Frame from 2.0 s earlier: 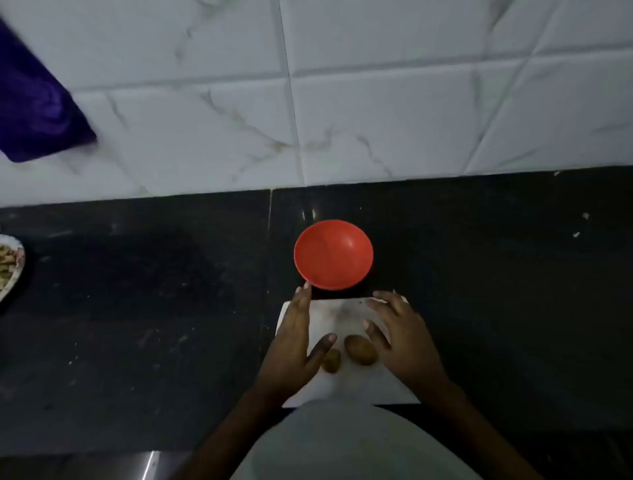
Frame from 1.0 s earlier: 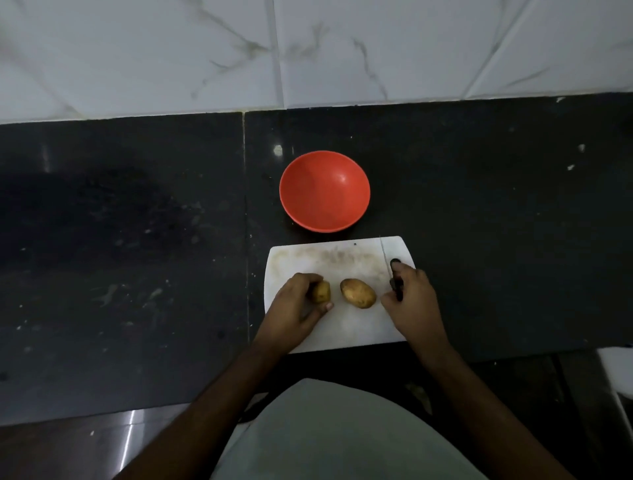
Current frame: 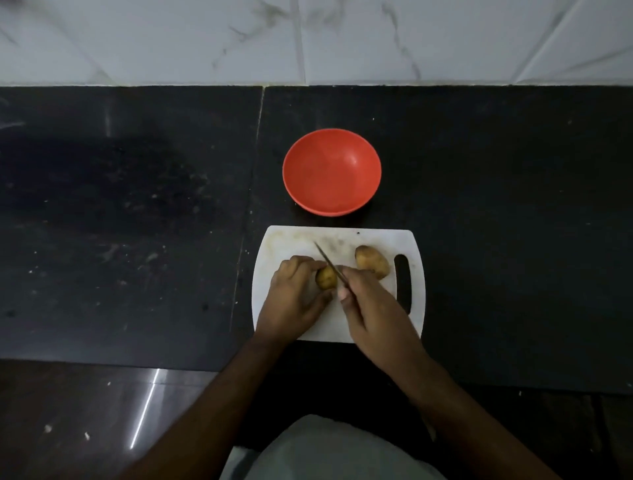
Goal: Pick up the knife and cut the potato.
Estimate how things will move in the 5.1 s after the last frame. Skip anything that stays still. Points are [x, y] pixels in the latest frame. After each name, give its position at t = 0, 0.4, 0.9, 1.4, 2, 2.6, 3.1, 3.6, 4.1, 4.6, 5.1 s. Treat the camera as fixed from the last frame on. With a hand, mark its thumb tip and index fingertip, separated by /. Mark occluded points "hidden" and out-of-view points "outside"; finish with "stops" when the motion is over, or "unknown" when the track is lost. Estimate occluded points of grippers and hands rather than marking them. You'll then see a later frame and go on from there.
small knife with black handle: [333, 267] [342, 260] [348, 277] [347, 291] [347, 303] [340, 319] [331, 319] [324, 318] [328, 324] [326, 316] [325, 317]
small potato: [326, 278] [321, 279] [319, 307] [320, 318] [318, 322] [316, 323] [315, 325] stops
left hand: [331, 289]/[324, 266] [327, 289]/[325, 264] [323, 309]/[323, 283] [320, 311]/[322, 292] [324, 311]/[322, 291] [326, 317]/[314, 285] [321, 308]/[314, 295] [320, 309]/[316, 303] [320, 310]/[316, 307] [318, 309]/[315, 307] [316, 306]/[315, 304]
right hand: [341, 289]/[336, 268] [343, 279]/[345, 243] [349, 299]/[335, 271] [347, 316]/[334, 292] [345, 326]/[339, 299] [347, 340]/[339, 326] [333, 343]/[324, 311] [330, 342]/[317, 314] [333, 344]/[334, 356] [330, 344]/[338, 341] [330, 345]/[337, 342]

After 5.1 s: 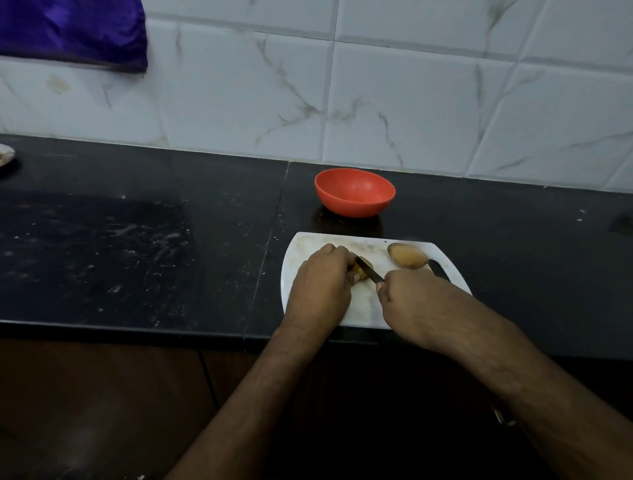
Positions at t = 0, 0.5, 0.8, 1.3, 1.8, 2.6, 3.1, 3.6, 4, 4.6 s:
small knife with black handle: [370, 271] [368, 272] [368, 277] [378, 294] [382, 290] [414, 278] [403, 284] [403, 278] [396, 275] [395, 277]
small potato: [361, 268] [361, 268] [361, 268] [377, 283] [380, 281] [387, 280] [375, 281] stops
left hand: [357, 268]/[354, 269] [351, 268]/[353, 266] [352, 269]/[350, 258] [336, 272]/[347, 252] [366, 287]/[381, 265] [392, 285]/[375, 272] [380, 279]/[372, 267] [367, 276]/[374, 263] [373, 279]/[370, 275] [366, 277]/[370, 271]
right hand: [382, 289]/[386, 299] [378, 288]/[382, 298] [371, 287]/[374, 295] [388, 305]/[399, 325] [392, 298]/[412, 322] [420, 285]/[423, 304] [411, 291]/[424, 317] [409, 287]/[414, 307] [402, 284]/[399, 282] [400, 281]/[407, 306]

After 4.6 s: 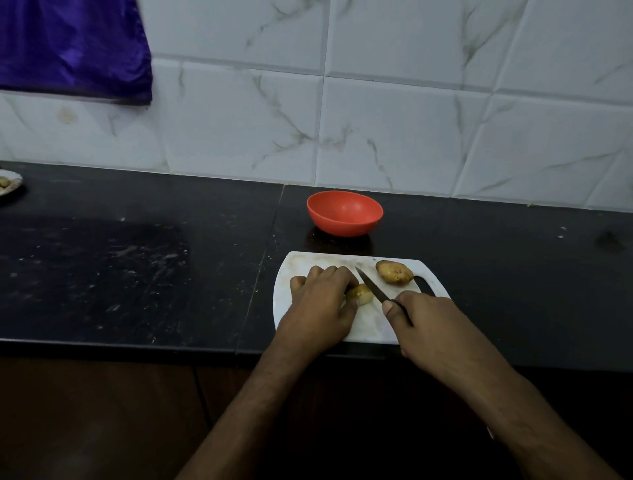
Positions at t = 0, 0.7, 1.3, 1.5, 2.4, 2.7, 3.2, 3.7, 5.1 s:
small knife with black handle: [379, 292] [381, 294] [376, 295] [376, 295] [369, 296] [372, 303] [375, 314] [405, 318] [389, 303]
left hand: [354, 293]/[357, 287] [369, 291]/[364, 280] [364, 299]/[362, 288] [365, 301]/[363, 293] [360, 298]/[363, 291] [360, 299]/[358, 292] [366, 311]/[372, 282] [371, 301]/[375, 289] [368, 307]/[361, 294]
right hand: [384, 296]/[391, 320] [387, 300]/[389, 317] [385, 300]/[399, 329] [385, 301]/[395, 327] [368, 301]/[377, 319] [367, 305]/[379, 323] [382, 323]/[394, 341] [416, 326]/[439, 360] [393, 309]/[409, 339]

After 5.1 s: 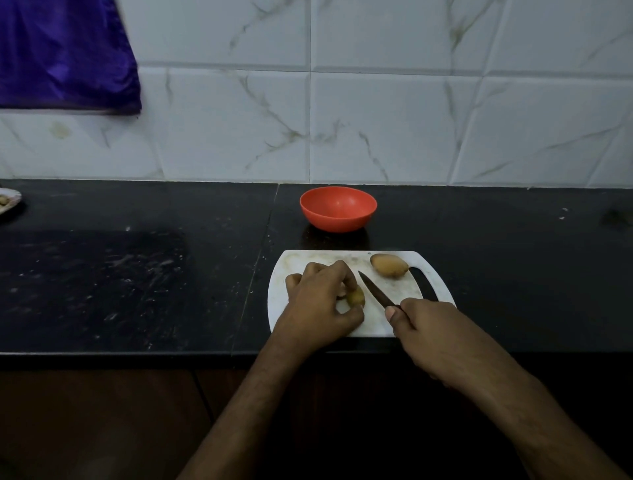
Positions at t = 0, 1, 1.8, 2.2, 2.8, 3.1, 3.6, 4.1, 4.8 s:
small knife with black handle: [381, 296] [365, 263] [368, 290] [362, 294] [358, 293] [358, 292] [367, 312] [359, 293] [349, 298]
small potato: [354, 296] [343, 286] [345, 293] [342, 291] [340, 289] [340, 288] [340, 291] [335, 293] [326, 291]
left hand: [361, 302]/[354, 289] [339, 289]/[343, 267] [353, 289]/[345, 273] [354, 291]/[346, 275] [353, 289]/[349, 276] [353, 289]/[351, 279] [351, 295]/[341, 278] [346, 297]/[340, 281] [344, 293]/[340, 286]
right hand: [386, 302]/[402, 331] [359, 284]/[371, 287] [376, 294]/[383, 306] [373, 294]/[390, 324] [367, 295]/[378, 315] [366, 296]/[374, 315] [373, 320]/[383, 340] [368, 299]/[379, 323] [353, 302]/[364, 323]

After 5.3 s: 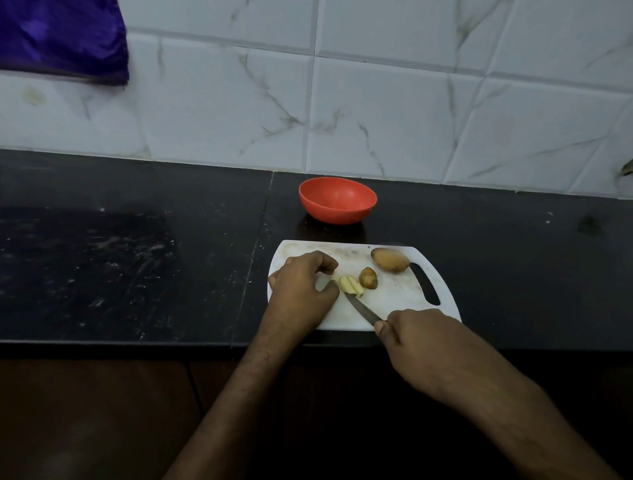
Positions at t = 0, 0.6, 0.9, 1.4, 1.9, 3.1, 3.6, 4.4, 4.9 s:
small knife with black handle: [365, 312] [355, 297] [355, 297] [351, 292] [356, 298] [339, 294] [350, 319] [373, 246] [384, 243]
pale potato slices: hidden [315, 271] [318, 274] [325, 283] [336, 286] [333, 285] [338, 286] [346, 281] [346, 271]
left hand: [334, 282]/[338, 265] [314, 276]/[316, 251] [323, 277]/[320, 251] [328, 289]/[333, 267] [329, 278]/[338, 266] [322, 292]/[327, 283] [317, 284]/[324, 275] [346, 283]/[334, 272] [367, 270]/[337, 254]
right hand: [372, 315]/[393, 345] [362, 298]/[373, 317] [363, 301]/[377, 325] [359, 297]/[371, 323] [363, 303]/[379, 330] [344, 315]/[358, 331] [359, 326]/[377, 355] [385, 263]/[386, 270] [393, 260]/[389, 271]

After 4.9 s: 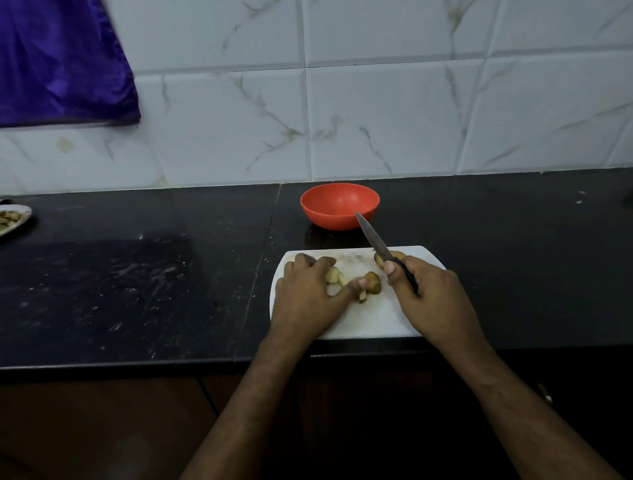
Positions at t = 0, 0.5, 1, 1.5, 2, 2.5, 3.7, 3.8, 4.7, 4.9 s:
small knife with black handle: [380, 246] [379, 247] [383, 245] [384, 246] [388, 278] [378, 298] [373, 289] [372, 288] [384, 323] [386, 306]
small potato: [372, 282] [372, 282] [371, 283] [357, 294] [360, 296] [361, 296] [363, 298] [361, 296] [355, 297] [354, 296]
pale potato slices: [340, 278] [337, 275] [323, 261] stops
left hand: [364, 275]/[337, 261] [344, 276]/[343, 270] [379, 285]/[379, 259] [365, 291]/[361, 277] [365, 291]/[361, 277] [365, 291]/[364, 279] [368, 290]/[367, 276] [366, 290]/[367, 276] [360, 293]/[352, 281] [363, 297]/[350, 288]
right hand: [389, 263]/[389, 274] [389, 263]/[395, 285] [391, 260]/[397, 285] [390, 259]/[393, 282] [394, 291]/[382, 259] [385, 297]/[368, 276] [389, 284]/[363, 283] [390, 287]/[367, 290] [400, 325]/[372, 305] [395, 312]/[375, 283]

